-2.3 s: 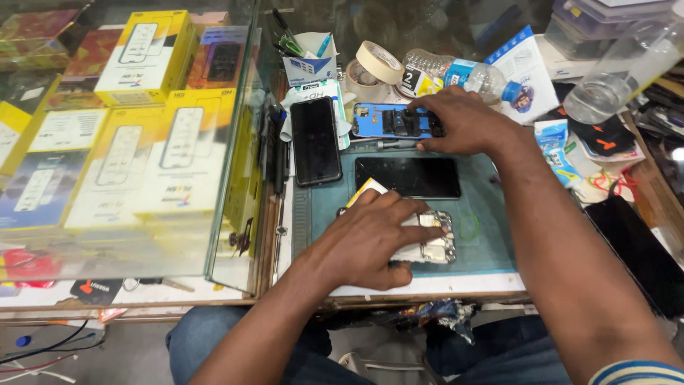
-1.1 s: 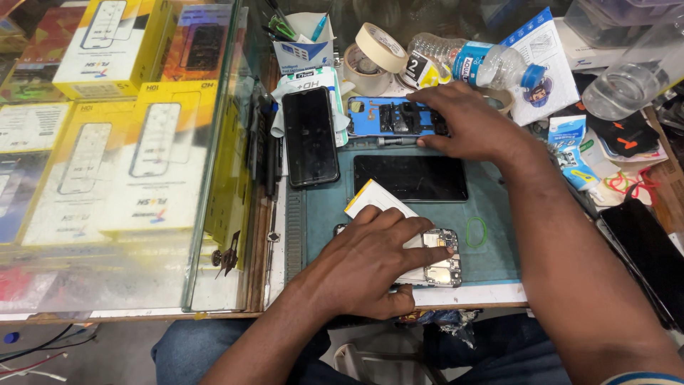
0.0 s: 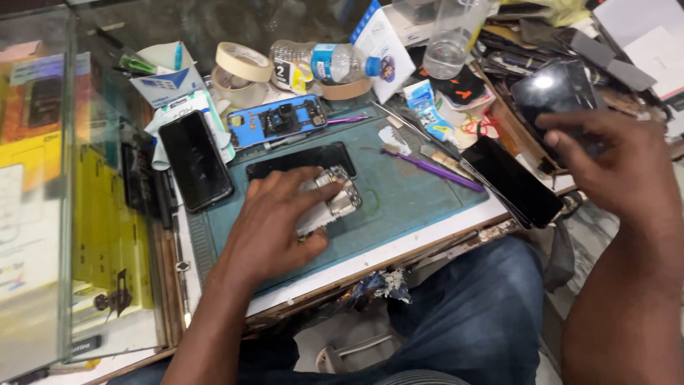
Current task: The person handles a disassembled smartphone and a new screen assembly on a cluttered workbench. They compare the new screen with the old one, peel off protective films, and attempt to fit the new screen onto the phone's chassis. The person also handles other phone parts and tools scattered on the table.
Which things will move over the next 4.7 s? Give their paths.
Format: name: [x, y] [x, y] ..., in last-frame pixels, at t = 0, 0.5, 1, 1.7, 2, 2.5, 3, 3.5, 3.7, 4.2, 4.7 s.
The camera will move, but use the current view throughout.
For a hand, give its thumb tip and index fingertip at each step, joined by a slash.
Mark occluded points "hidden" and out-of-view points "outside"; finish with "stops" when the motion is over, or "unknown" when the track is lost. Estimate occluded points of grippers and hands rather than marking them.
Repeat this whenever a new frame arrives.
silver phone chassis: [315, 205] [305, 189] [256, 178] [306, 197] [311, 198] [324, 202] stops
phone screen with orange flex cable: [558, 98] [558, 98] [558, 98] [558, 98] [558, 98] [564, 101] [572, 100] [577, 105] [603, 100] outside [669, 113]
left hand: [318, 242]/[336, 184] [308, 208]/[315, 151] [226, 172]/[261, 134] [319, 221]/[313, 165] [320, 226]/[321, 172] [330, 229]/[336, 178] stops
right hand: [551, 137]/[550, 116] [514, 194]/[521, 169] [425, 212]/[423, 196] [389, 222]/[390, 215] [406, 217]/[408, 207] [564, 123]/[593, 100] [561, 125]/[605, 93] [605, 101]/[616, 94] [636, 88]/[644, 85] outside outside/[632, 74]

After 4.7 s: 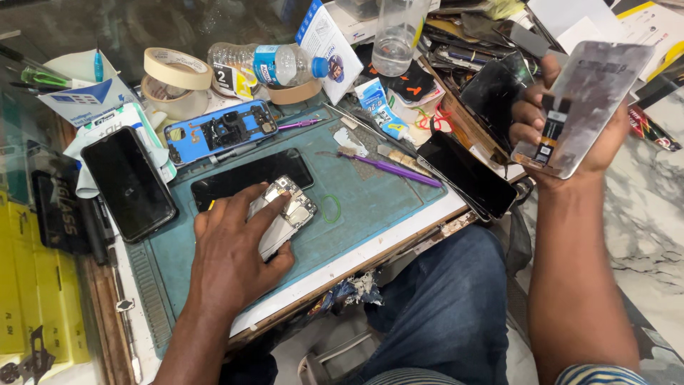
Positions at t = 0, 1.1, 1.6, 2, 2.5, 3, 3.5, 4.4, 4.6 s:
silver phone chassis: [277, 222] [232, 210] [216, 221] [190, 215] [174, 216] [172, 213] [186, 217] [206, 224] [207, 224]
phone screen with orange flex cable: [582, 109] [429, 148] [291, 209] [281, 239] [279, 252] [281, 252] [483, 96] [458, 166] [458, 166]
left hand: [283, 250]/[284, 197] [239, 226]/[228, 166] [190, 219]/[211, 168] [161, 221]/[169, 166] [141, 228]/[155, 166] [142, 237]/[153, 167] [168, 231]/[173, 170] [194, 231]/[195, 170] [196, 233]/[199, 173]
right hand: [618, 77]/[550, 73] [476, 118]/[403, 105] [303, 190]/[285, 143] [293, 228]/[285, 162] [296, 256]/[285, 178] [292, 268]/[288, 176] [459, 110]/[505, 50] [497, 135]/[517, 99] [503, 129]/[533, 83]

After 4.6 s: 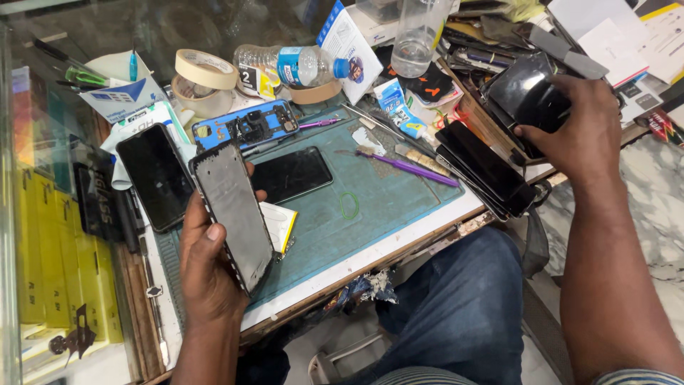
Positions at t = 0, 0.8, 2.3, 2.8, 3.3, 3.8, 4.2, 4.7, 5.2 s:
silver phone chassis: [232, 215] [236, 215] [241, 216] [255, 220] stops
silver-backed phone screen with short flex cable: [529, 96] [584, 84] [430, 143] [361, 186] [308, 224] [307, 236] [303, 237] [300, 240] [297, 243]
left hand: [223, 223]/[225, 166] [228, 222]/[229, 165] [229, 224]/[226, 167] [241, 233]/[240, 168] [245, 235]/[236, 169] [232, 235]/[234, 170] [233, 234]/[232, 169] [242, 239]/[237, 172] [242, 238]/[232, 172]
right hand: [523, 132]/[556, 85] [618, 116]/[562, 86] [469, 152]/[412, 128] [390, 202]/[346, 167] [329, 263]/[316, 197] [322, 277]/[311, 207] [322, 280]/[309, 210] [317, 279]/[306, 209] [316, 282]/[303, 212]

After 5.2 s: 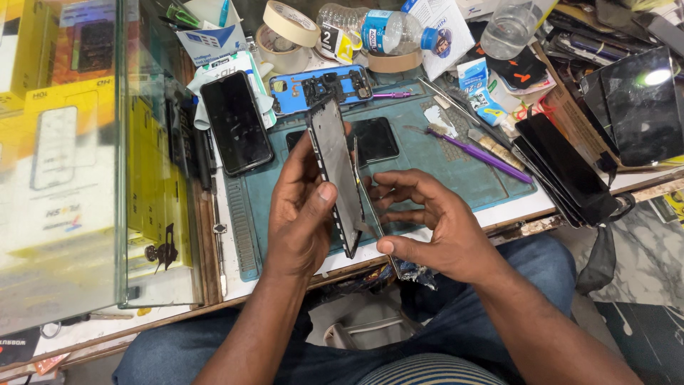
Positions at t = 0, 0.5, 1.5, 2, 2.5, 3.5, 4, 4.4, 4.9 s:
silver phone chassis: [336, 176] [340, 180] [346, 186] [341, 190] [319, 184] [322, 189] [322, 188] [322, 187] [332, 181]
silver-backed phone screen with short flex cable: [372, 205] [395, 173] [354, 187] [351, 190] [332, 182] [330, 188] [324, 190] [325, 189] [345, 180]
left hand: [329, 188]/[320, 128] [334, 190]/[325, 129] [351, 196]/[338, 133] [345, 186]/[338, 136] [312, 168]/[317, 135] [300, 184]/[324, 136] [292, 178]/[318, 140] [300, 171]/[302, 146] [333, 170]/[310, 134]
right hand: [381, 248]/[378, 179] [393, 207]/[401, 143] [354, 217]/[359, 164] [350, 211]/[358, 159] [349, 263]/[339, 195] [335, 266]/[334, 211] [346, 261]/[336, 206] [356, 254]/[343, 200] [364, 249]/[350, 185]

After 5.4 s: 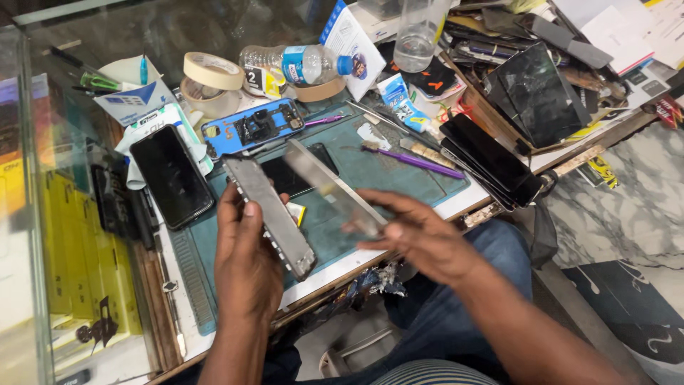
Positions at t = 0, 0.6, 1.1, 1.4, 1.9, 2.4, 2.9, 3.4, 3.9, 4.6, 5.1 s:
silver phone chassis: [269, 217] [276, 219] [251, 221] [251, 224] [262, 226] [260, 226] [257, 226] [255, 225] [254, 225] [256, 223] [224, 221]
silver-backed phone screen with short flex cable: [335, 189] [494, 150] [450, 160] stops
cracked phone screen with long black flex cable: [541, 94] [541, 94] [535, 85] [592, 78] [526, 96] [388, 179] [380, 194] [389, 181] [381, 184] [337, 221] [326, 225]
left hand: [251, 205]/[243, 177] [254, 207]/[253, 178] [230, 206]/[235, 178] [226, 209]/[239, 178] [241, 212]/[257, 178] [241, 215]/[251, 177] [238, 215]/[248, 175] [233, 214]/[246, 175] [227, 213]/[244, 175] [234, 227]/[235, 174] [208, 241]/[197, 173]
right hand: [387, 229]/[359, 194] [499, 192]/[496, 161] [529, 121]/[564, 89] [581, 79]/[611, 55] [563, 115]/[515, 81] [429, 173]/[382, 165] [409, 193]/[406, 139] [397, 175]/[400, 133] [358, 223]/[348, 153] [324, 265]/[312, 185] [313, 295]/[317, 197]

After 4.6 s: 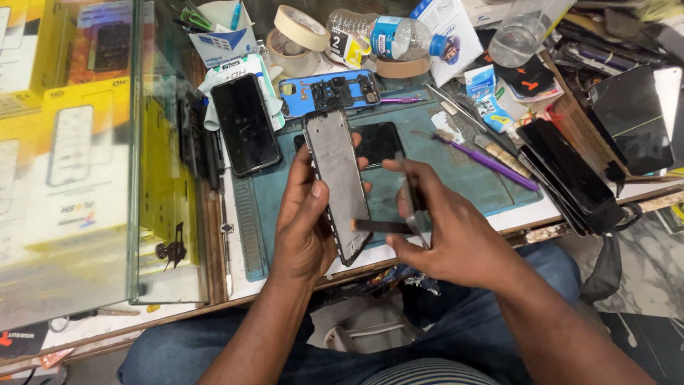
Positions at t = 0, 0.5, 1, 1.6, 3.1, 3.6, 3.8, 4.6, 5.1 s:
silver phone chassis: [338, 186] [315, 175] [315, 172] [330, 178] [336, 197] [341, 190] [349, 191] [356, 194] [353, 194]
cracked phone screen with long black flex cable: [413, 203] [404, 205] [405, 204] [399, 198] [365, 202] [360, 185] [377, 178] [373, 186] [370, 189]
left hand: [323, 183]/[324, 134] [304, 190]/[295, 124] [310, 197]/[291, 123] [331, 208]/[304, 129] [341, 206]/[318, 137] [347, 206]/[316, 138] [346, 200]/[316, 139] [353, 187]/[320, 150] [354, 184]/[320, 150]
right hand: [387, 243]/[395, 162] [376, 269]/[397, 174] [377, 271]/[399, 174] [372, 273]/[396, 178] [368, 289]/[392, 170] [379, 261]/[388, 186] [398, 244]/[391, 189] [404, 223]/[395, 171] [406, 248]/[384, 186]

